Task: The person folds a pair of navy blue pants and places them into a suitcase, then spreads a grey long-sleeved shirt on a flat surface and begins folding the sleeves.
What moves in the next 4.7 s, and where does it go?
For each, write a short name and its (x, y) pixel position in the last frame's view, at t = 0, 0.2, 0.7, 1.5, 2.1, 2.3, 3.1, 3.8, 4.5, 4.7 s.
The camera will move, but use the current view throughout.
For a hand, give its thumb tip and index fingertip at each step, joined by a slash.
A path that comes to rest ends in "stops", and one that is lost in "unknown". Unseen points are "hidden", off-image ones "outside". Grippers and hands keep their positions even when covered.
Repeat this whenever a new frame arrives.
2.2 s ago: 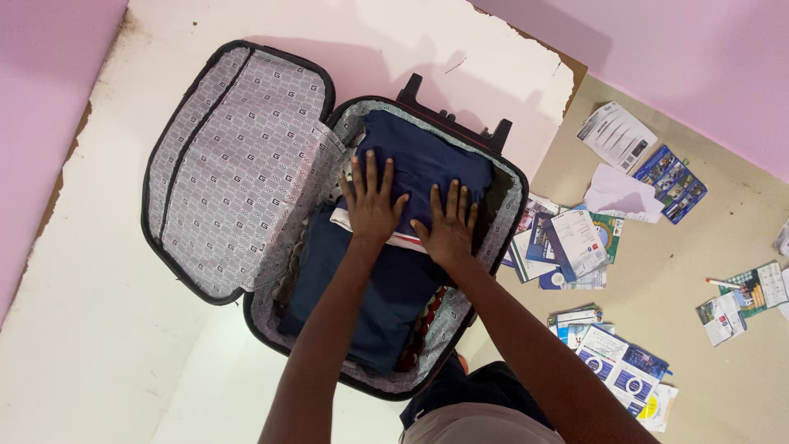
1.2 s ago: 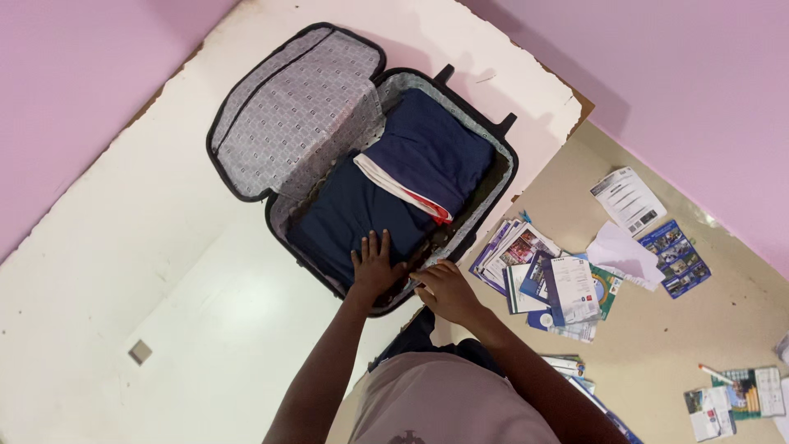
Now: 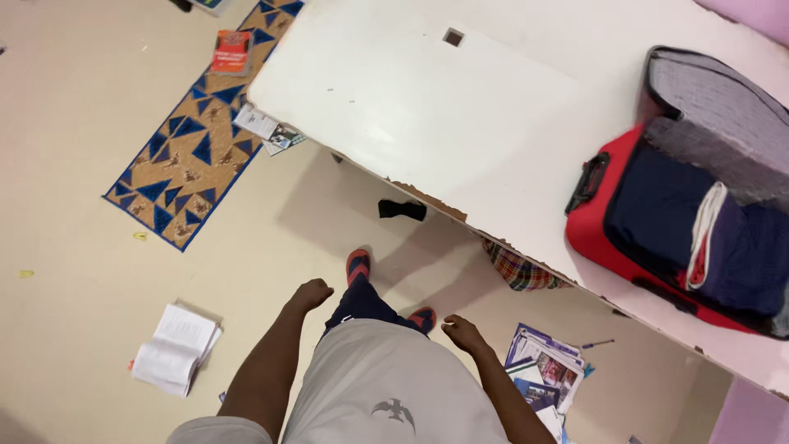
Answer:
left hand: (336, 290)/(327, 291) (311, 287)/(307, 290) (217, 272)/(217, 277) (101, 215)/(107, 225) (16, 131)/(33, 144) outside outside outside outside outside
right hand: (437, 323)/(442, 317) (409, 296)/(416, 291) (296, 238)/(303, 236) (168, 144)/(181, 150) (80, 88)/(86, 90) (47, 45)/(61, 49) outside outside outside outside

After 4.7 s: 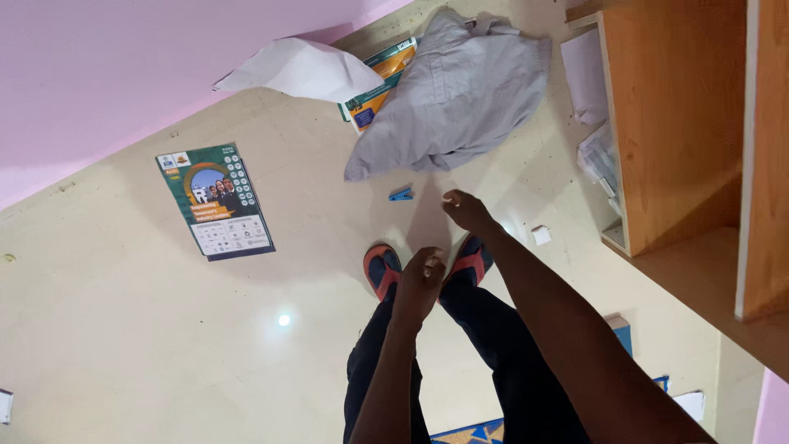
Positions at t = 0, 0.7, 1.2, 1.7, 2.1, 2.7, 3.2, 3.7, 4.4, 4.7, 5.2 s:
grey long-sleeved shirt: (454, 96) (461, 140) (518, 412) outside outside outside outside outside outside outside outside
left hand: (439, 266)/(440, 255) (433, 285)/(434, 278) (507, 412)/(512, 387) outside outside outside outside outside outside outside outside
right hand: (444, 205)/(446, 197) (495, 174)/(481, 174) (625, 438)/(595, 408) unknown

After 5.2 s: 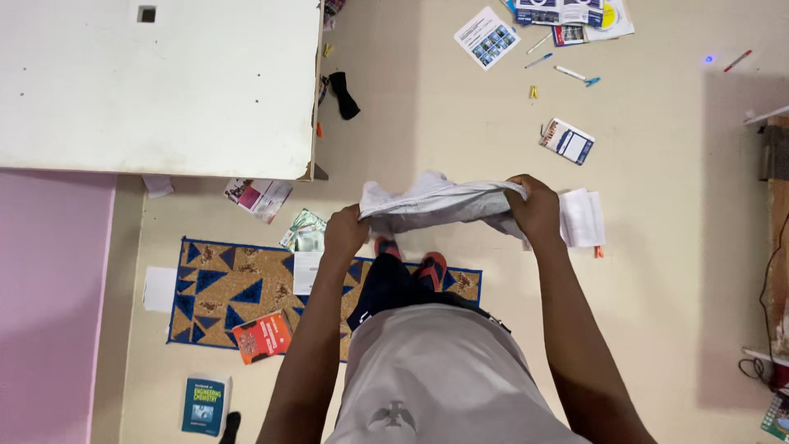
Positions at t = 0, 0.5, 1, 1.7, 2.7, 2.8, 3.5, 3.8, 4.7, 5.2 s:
grey long-sleeved shirt: (444, 205) (428, 71) outside outside outside outside outside outside outside outside
left hand: (366, 219)/(363, 205) (368, 126)/(364, 107) (320, 39)/(314, 28) outside (186, 33)/(171, 78) (215, 60)/(212, 98) (271, 6)/(278, 21) (306, 45)/(315, 65) outside outside
right hand: (506, 186)/(508, 177) (481, 17)/outside outside outside outside outside outside outside outside outside

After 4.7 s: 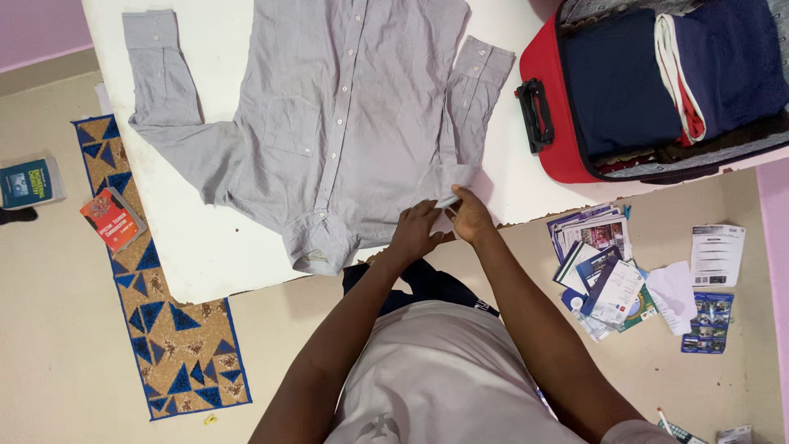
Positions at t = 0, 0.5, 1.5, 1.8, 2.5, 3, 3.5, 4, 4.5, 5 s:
grey long-sleeved shirt: (345, 117) (348, 118) (354, 123) (353, 120) (339, 116) (358, 122) (377, 136) (369, 159) (362, 143) (371, 151)
left hand: (440, 238)/(438, 210) (438, 223)/(440, 201) (519, 184)/(514, 189) (504, 166)/(508, 172) (487, 175)/(493, 179) (513, 223)/(511, 194) (521, 213)/(523, 191) (483, 231)/(479, 215) (495, 224)/(494, 225) (488, 231)/(482, 234)
right hand: (456, 186)/(451, 183) (535, 140)/(547, 126) (533, 198)/(487, 194) (549, 202)/(535, 187) (564, 219)/(551, 198) (601, 192)/(637, 159) (586, 205)/(599, 181) (553, 168)/(581, 126) (477, 212)/(467, 174) (491, 196)/(484, 189)

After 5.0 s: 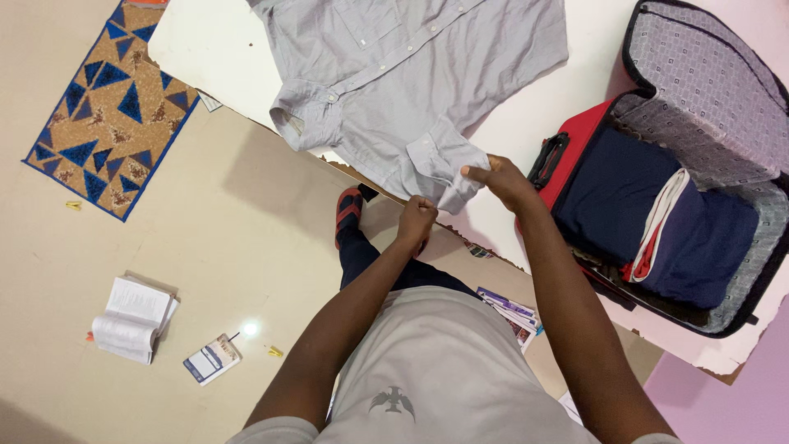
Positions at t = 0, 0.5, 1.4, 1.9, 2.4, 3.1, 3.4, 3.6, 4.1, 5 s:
left hand: (437, 208)/(431, 208) (456, 174)/(438, 163) (427, 191)/(436, 189) (425, 182)/(414, 156) (448, 220)/(454, 223) (464, 237)/(468, 235) (434, 229)/(434, 232) (392, 207)/(391, 203) (313, 147)/(311, 138) (412, 162)/(405, 158)
right hand: (463, 174)/(461, 171) (457, 149)/(463, 153) (483, 159)/(480, 161) (478, 139)/(477, 141) (495, 184)/(498, 185) (472, 222)/(465, 232) (476, 243)/(476, 238) (481, 243)/(481, 230) (473, 243)/(481, 248) (465, 257)/(472, 258)

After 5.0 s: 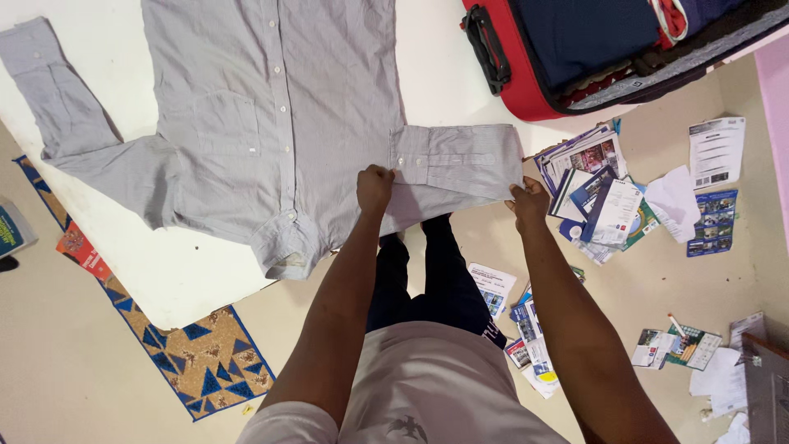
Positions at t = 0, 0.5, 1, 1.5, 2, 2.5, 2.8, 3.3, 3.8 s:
grey long-sleeved shirt: (281, 111) (283, 109) (283, 111) (277, 116) (279, 117) (275, 90) (272, 85) (257, 84) (247, 81)
left hand: (393, 172)/(383, 174) (396, 178)/(390, 182) (390, 199)/(381, 193) (342, 202)/(343, 196) (282, 251)/(288, 248) (262, 252)/(267, 248) (185, 234)/(189, 231) (161, 193)/(174, 193) (99, 198)/(125, 191)
right hand: (513, 185)/(518, 177) (514, 186)/(519, 178) (515, 189)/(513, 183) (370, 184)/(374, 170) (355, 252)/(361, 245) (342, 243)/(343, 234) (277, 231)/(282, 222) (207, 244)/(204, 202) (220, 250)/(226, 204)

